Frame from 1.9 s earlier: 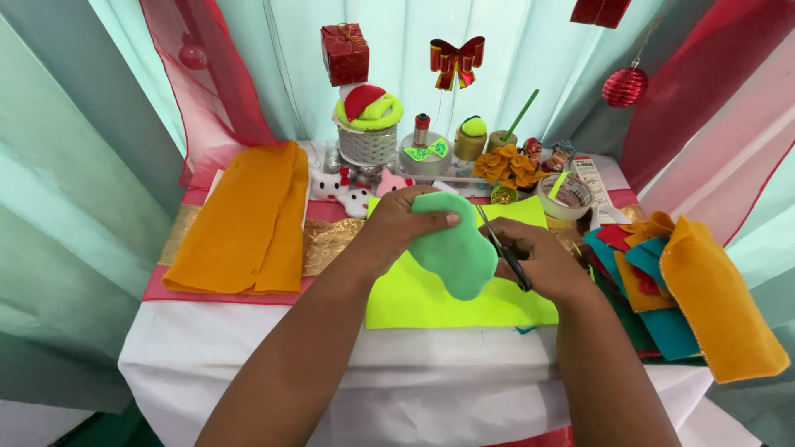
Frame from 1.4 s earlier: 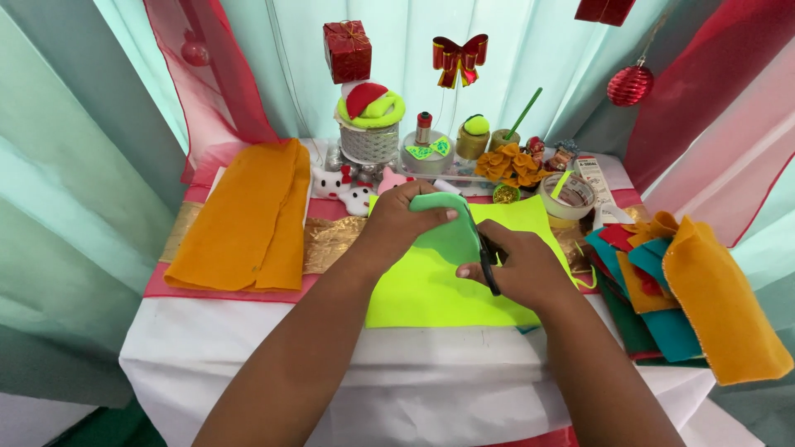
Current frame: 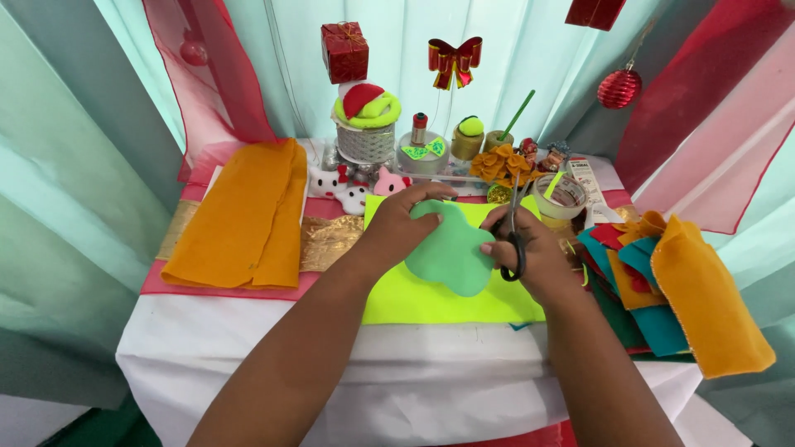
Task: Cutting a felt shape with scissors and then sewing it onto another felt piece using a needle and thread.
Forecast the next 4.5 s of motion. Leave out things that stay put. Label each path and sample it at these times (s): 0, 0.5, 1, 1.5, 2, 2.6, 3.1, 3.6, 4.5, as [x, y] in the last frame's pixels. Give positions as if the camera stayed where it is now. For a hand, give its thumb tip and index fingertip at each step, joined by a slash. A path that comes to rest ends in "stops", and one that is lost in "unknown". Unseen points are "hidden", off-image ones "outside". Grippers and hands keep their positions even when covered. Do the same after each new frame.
black-handled scissors: [513, 230] [506, 231] [498, 241] [480, 253] [472, 254] [471, 253] [472, 252] [472, 253] [478, 255]
left hand: [436, 220]/[452, 193] [436, 224]/[455, 216] [440, 223]/[445, 220] stops
right hand: [486, 246]/[490, 225] [484, 249]/[489, 230] [476, 249]/[485, 233] [459, 268]/[477, 251] [447, 270]/[473, 258] [445, 266]/[472, 257] [446, 263]/[474, 257] [445, 263]/[476, 258] [455, 270]/[477, 256]

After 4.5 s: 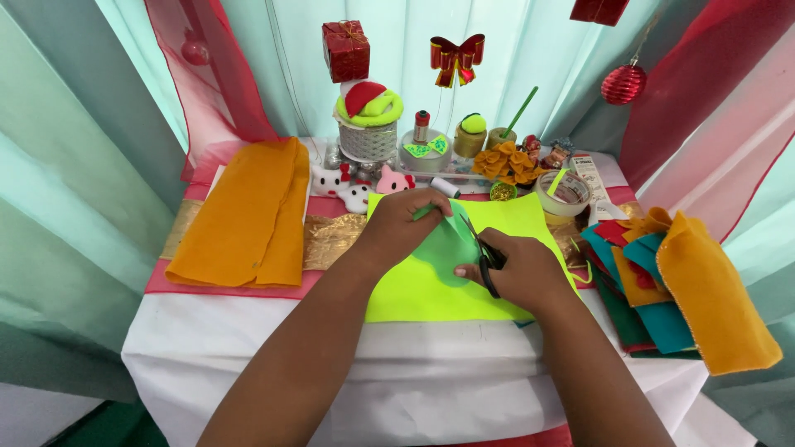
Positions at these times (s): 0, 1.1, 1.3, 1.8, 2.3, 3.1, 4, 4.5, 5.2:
black-handled scissors: [481, 251] [481, 246] [480, 246] [480, 245] [484, 246] [487, 247] [488, 241] [530, 257] [545, 256]
left hand: [437, 212]/[446, 216] [440, 216]/[449, 219] [441, 216]/[449, 219] [440, 214]/[449, 219] [439, 217]/[448, 220] [440, 218]/[451, 221] [442, 220]/[453, 223] [458, 232]/[461, 215] [456, 211]/[457, 212]
right hand: [458, 266]/[480, 252] [459, 264]/[482, 248] [459, 263]/[482, 248] [459, 262]/[481, 246] [463, 261]/[485, 247] [472, 265]/[491, 249] [476, 269]/[493, 242] [518, 288]/[538, 231] [487, 271]/[497, 213]

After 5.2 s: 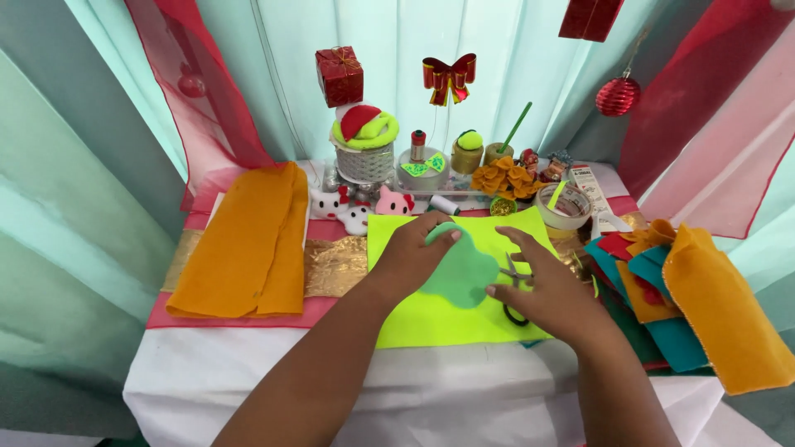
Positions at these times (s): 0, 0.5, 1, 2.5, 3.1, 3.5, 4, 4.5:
mint green felt flower with orange center: [458, 266] [464, 284] [464, 281] [471, 262] [479, 253] [479, 264] [463, 261] [461, 276]
left hand: [454, 232]/[456, 232] [458, 251]/[462, 237] [455, 243]/[455, 235] [445, 222]/[453, 222] [465, 251]/[458, 250] [466, 258]/[459, 265] [449, 237]/[454, 246] [452, 246]/[441, 263]
right hand: [489, 292]/[497, 232] [493, 260]/[487, 261] [494, 281]/[496, 262] [492, 282]/[478, 270] [512, 271]/[526, 254] [510, 269]/[531, 243] [485, 278]/[505, 302] [489, 280]/[497, 294]

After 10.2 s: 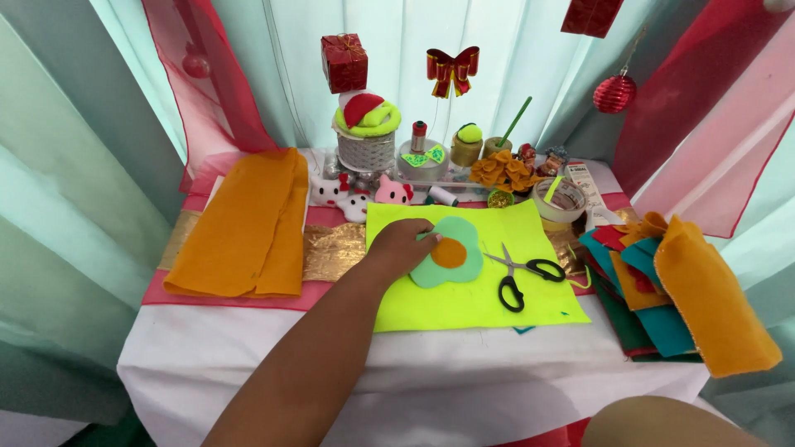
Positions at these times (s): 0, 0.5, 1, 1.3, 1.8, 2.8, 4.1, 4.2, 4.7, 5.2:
mint green felt flower with orange center: [447, 253] [457, 249] [456, 240] [460, 226] [467, 190] [447, 197] [442, 238] stops
left hand: [435, 234]/[434, 235] [441, 233]/[439, 234] [443, 226]/[438, 226] [440, 213]/[444, 219] [452, 210]/[439, 197] [433, 200]/[425, 195] [459, 224]/[460, 222] [458, 226]/[461, 225] [453, 227]/[454, 227] [447, 225]/[449, 225]

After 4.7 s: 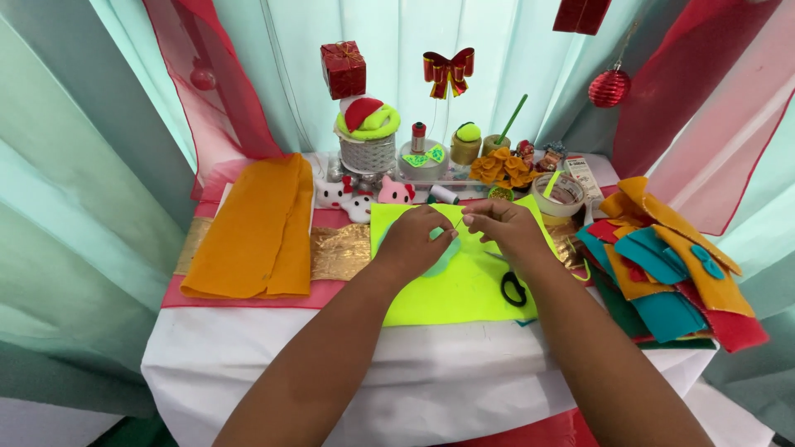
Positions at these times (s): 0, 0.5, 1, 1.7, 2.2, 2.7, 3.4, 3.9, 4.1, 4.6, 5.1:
spool of white thread: [445, 194] [445, 194] [445, 194] [445, 194] [445, 194] [445, 194] [459, 187] [455, 182] [447, 177] [446, 185] [439, 183]
left hand: [451, 233]/[453, 232] [446, 231]/[448, 230] [447, 234]/[446, 234] [444, 237]/[443, 237] [444, 222]/[442, 223] [443, 203]/[442, 202] [425, 182]/[427, 181] [444, 186]/[442, 183] [439, 178]/[437, 175] [436, 182]/[436, 180] [429, 180]/[430, 177]
right hand: [466, 218]/[465, 210] [560, 177]/[559, 179] [539, 192]/[566, 180] [466, 226]/[461, 219] [461, 229]/[457, 226] [454, 204]/[449, 201] [459, 184]/[466, 187] [464, 174]/[459, 172] [444, 191]/[444, 190] [496, 164]/[487, 170] [558, 152]/[549, 158]

